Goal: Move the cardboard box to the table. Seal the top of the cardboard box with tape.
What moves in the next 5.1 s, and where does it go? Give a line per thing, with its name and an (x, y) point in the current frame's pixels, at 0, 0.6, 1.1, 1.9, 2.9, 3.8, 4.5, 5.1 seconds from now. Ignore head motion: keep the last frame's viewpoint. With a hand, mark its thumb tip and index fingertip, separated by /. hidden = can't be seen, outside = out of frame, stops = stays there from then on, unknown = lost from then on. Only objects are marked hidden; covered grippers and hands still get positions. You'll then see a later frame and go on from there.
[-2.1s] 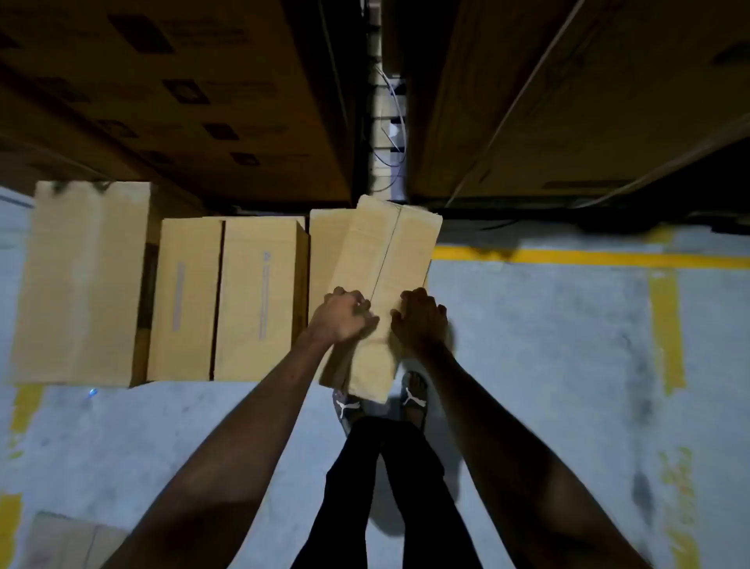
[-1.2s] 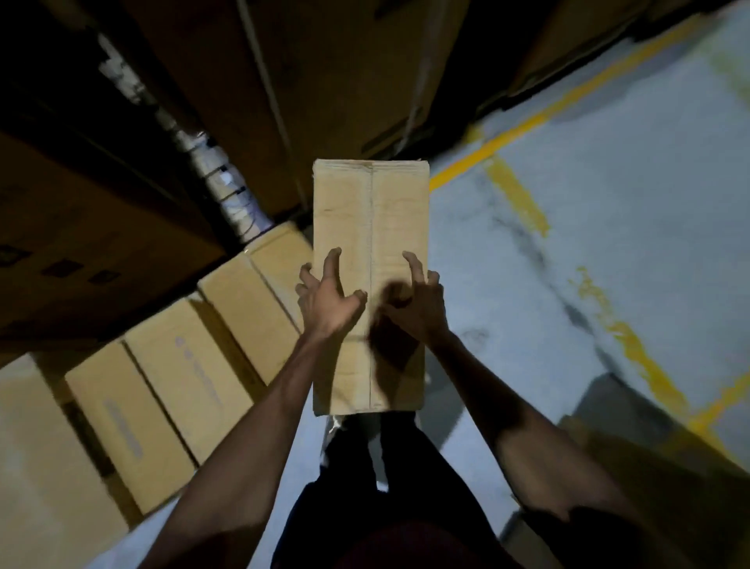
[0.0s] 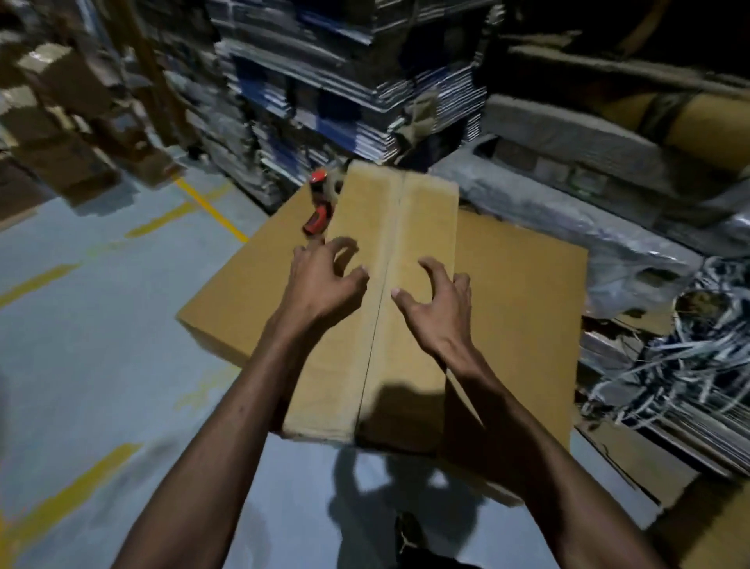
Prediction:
long cardboard box: (381, 303) (388, 225) (365, 195) (363, 192) (353, 190) (355, 186) (358, 190) (376, 180)
red tape dispenser: (323, 202) (323, 202) (323, 202) (323, 202) (330, 178) (225, 153) (379, 119) (443, 131)
left hand: (364, 266)/(355, 241) (390, 201)/(391, 190) (381, 170)/(386, 163) (370, 176)/(379, 173) (323, 188)/(322, 196) (242, 169)/(227, 176) (386, 146)/(372, 153) (452, 164)/(430, 170)
right hand: (396, 284)/(422, 256) (410, 217)/(438, 198) (388, 199)/(415, 186) (336, 204)/(369, 173) (278, 209)/(308, 195) (287, 143)/(329, 150) (441, 192)/(471, 181) (454, 215)/(501, 218)

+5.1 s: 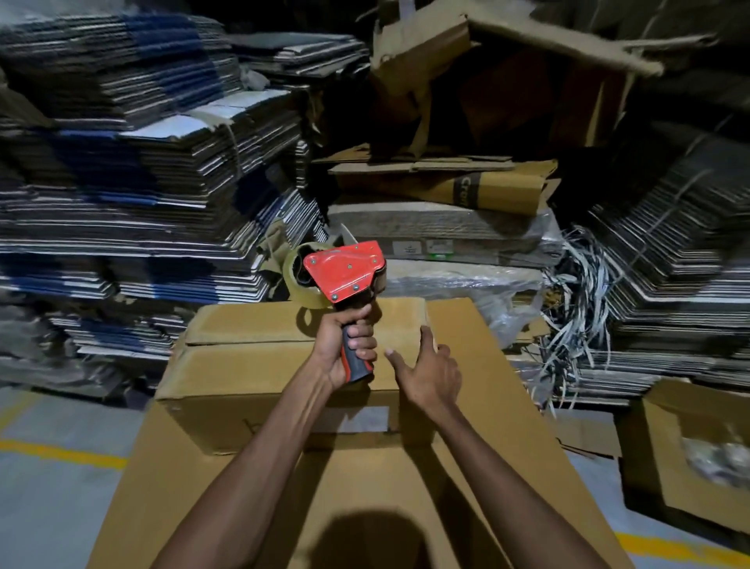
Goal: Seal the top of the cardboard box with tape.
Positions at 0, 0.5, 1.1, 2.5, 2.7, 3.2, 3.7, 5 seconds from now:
long cardboard box: (302, 364) (295, 401) (299, 408) (299, 408) (299, 408) (299, 408) (299, 408) (309, 404)
red tape dispenser: (340, 279) (338, 290) (332, 281) (359, 273) (333, 301) (343, 323) (352, 324) (312, 339)
left hand: (372, 310)/(355, 326) (371, 322)/(352, 333) (363, 316)/(341, 330) (351, 331)/(326, 320) (322, 354)/(301, 347) (327, 371)/(318, 374) (333, 371)/(329, 375) (274, 372)/(265, 378)
right hand: (387, 348)/(424, 326) (407, 339)/(416, 319) (401, 293)/(398, 283) (427, 277)/(430, 288) (433, 283)/(442, 294) (422, 301)/(430, 309) (419, 311)/(425, 314) (408, 311)/(419, 318)

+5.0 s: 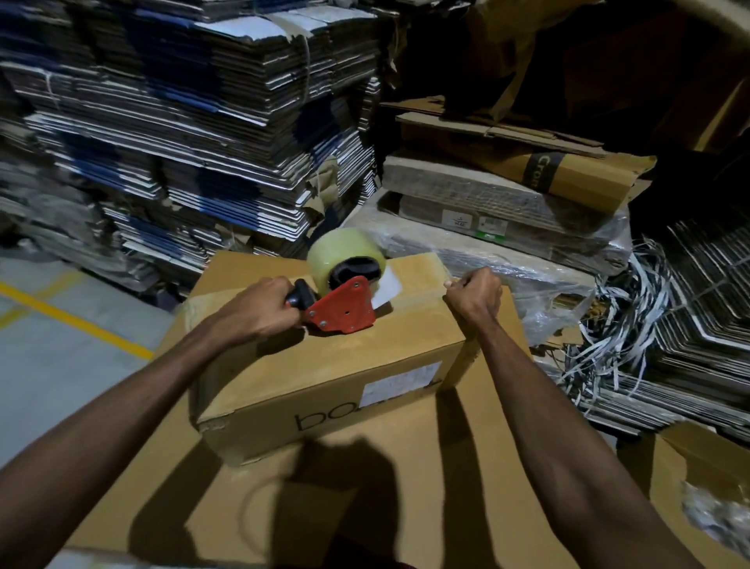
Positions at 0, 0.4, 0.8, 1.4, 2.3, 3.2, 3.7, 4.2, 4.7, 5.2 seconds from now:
long cardboard box: (334, 352) (340, 356) (340, 362) (322, 393) (307, 384) (316, 376) (300, 385) (303, 385) (326, 362) (330, 353)
red tape dispenser: (346, 287) (246, 316) (246, 322) (256, 326) (249, 325) (135, 356) (138, 356) (137, 354) (164, 352) (122, 375)
left hand: (299, 312)/(290, 315) (190, 344)/(172, 347) (190, 354)/(168, 358) (190, 364)/(178, 369) (189, 355)/(169, 362) (51, 415)/(33, 405) (65, 420)/(50, 407) (68, 415)/(49, 404) (108, 398)/(94, 402) (60, 421)/(17, 431)
right hand: (444, 285)/(454, 294) (445, 283)/(454, 292) (442, 283)/(451, 293) (331, 334)/(330, 328) (289, 350)/(305, 342) (288, 346)/(292, 335) (235, 369)/(252, 346) (156, 425)/(219, 350) (197, 402)/(217, 374) (202, 399)/(207, 349)

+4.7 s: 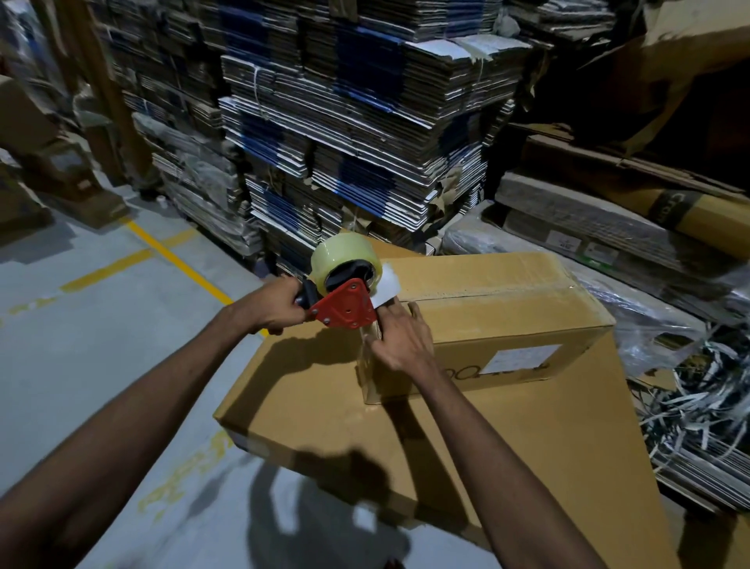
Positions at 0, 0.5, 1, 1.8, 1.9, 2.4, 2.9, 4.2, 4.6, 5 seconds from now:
long cardboard box: (480, 321) (479, 317) (477, 314) (479, 312) (480, 313) (482, 313) (484, 313) (484, 320) (480, 317) (474, 308)
red tape dispenser: (346, 289) (312, 299) (330, 311) (313, 318) (312, 331) (301, 332) stops
left hand: (311, 310)/(300, 311) (273, 319)/(257, 316) (298, 331)/(289, 328) (295, 333)/(291, 327) (307, 361)/(305, 355) (369, 295)/(373, 290) (377, 290)/(361, 291) (424, 294)/(410, 294) (394, 292)/(371, 273) (373, 287)/(370, 271)
right hand: (363, 332)/(374, 317) (365, 331)/(371, 295) (327, 278)/(386, 270) (354, 327)/(386, 283) (362, 326)/(394, 285) (401, 294)/(401, 295) (419, 288)/(416, 288) (531, 293)/(530, 296) (492, 291)/(490, 292) (397, 292)/(396, 285)

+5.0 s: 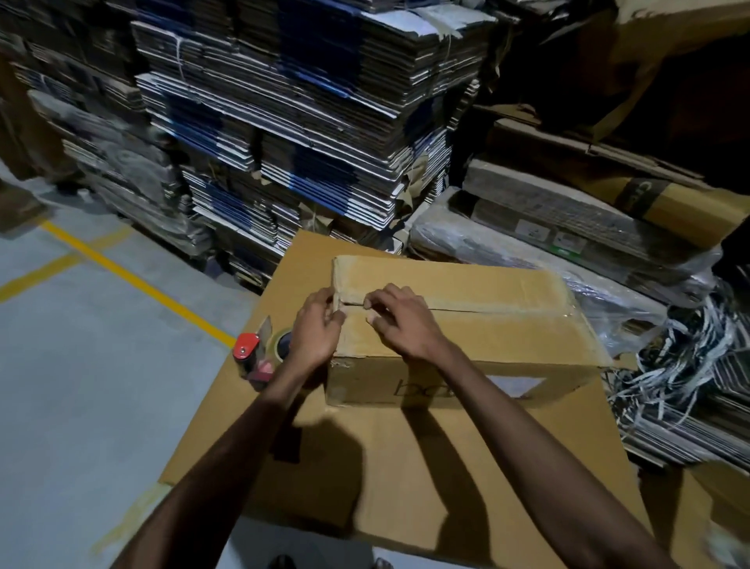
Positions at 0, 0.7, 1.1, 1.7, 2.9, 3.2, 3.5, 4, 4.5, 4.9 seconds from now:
long cardboard box: (457, 331) (484, 357) (499, 351) (509, 348) (501, 358) (500, 361) (503, 366) (506, 354) stops
red tape dispenser: (262, 358) (262, 358) (262, 358) (262, 358) (272, 360) (270, 356) (287, 301) (291, 266) (315, 239) (311, 213)
left hand: (342, 309)/(336, 290) (380, 266)/(388, 255) (403, 257)/(394, 258) (392, 259)/(391, 257) (289, 408)/(267, 405) (286, 381)/(269, 388) (316, 341)/(315, 343) (342, 289)/(330, 305) (367, 268)/(348, 283) (356, 254)/(341, 265)
right hand: (369, 316)/(368, 306) (388, 292)/(401, 281) (405, 276)/(411, 271) (397, 279)/(395, 259) (357, 313)/(356, 297) (348, 321)/(348, 305) (350, 324)/(347, 309) (365, 251)/(354, 238) (403, 253)/(406, 241) (421, 267)/(402, 279)

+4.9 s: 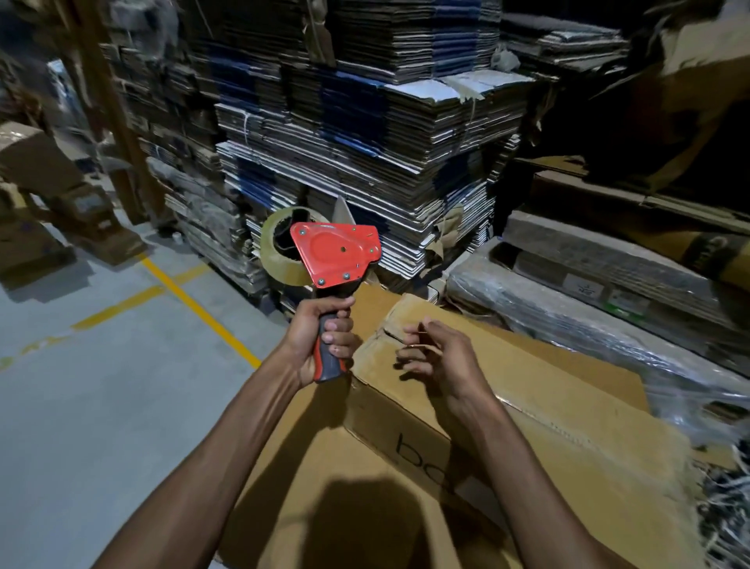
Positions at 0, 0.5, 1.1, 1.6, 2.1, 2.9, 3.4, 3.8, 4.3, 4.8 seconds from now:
long cardboard box: (516, 440) (516, 440) (516, 440) (516, 440) (516, 440) (520, 441) (530, 456) (517, 450) (524, 451) (532, 456)
red tape dispenser: (325, 260) (370, 245) (362, 295) (364, 307) (362, 314) (399, 301) (432, 299) (423, 298) (377, 315) (366, 320)
left hand: (354, 304)/(336, 315) (377, 309)/(352, 311) (348, 353)/(340, 353) (353, 360)/(351, 358) (350, 364)/(350, 364) (373, 341)/(376, 347) (397, 321)/(394, 320) (383, 328)/(382, 328) (325, 345)/(317, 349) (321, 351)/(317, 356)
right hand: (426, 322)/(404, 333) (410, 296)/(402, 297) (429, 265)/(436, 269) (412, 278)/(421, 279) (405, 299)/(414, 297) (456, 302)/(476, 307) (453, 320)/(460, 310) (446, 319)/(455, 306) (441, 322)/(447, 315) (407, 337)/(406, 328)

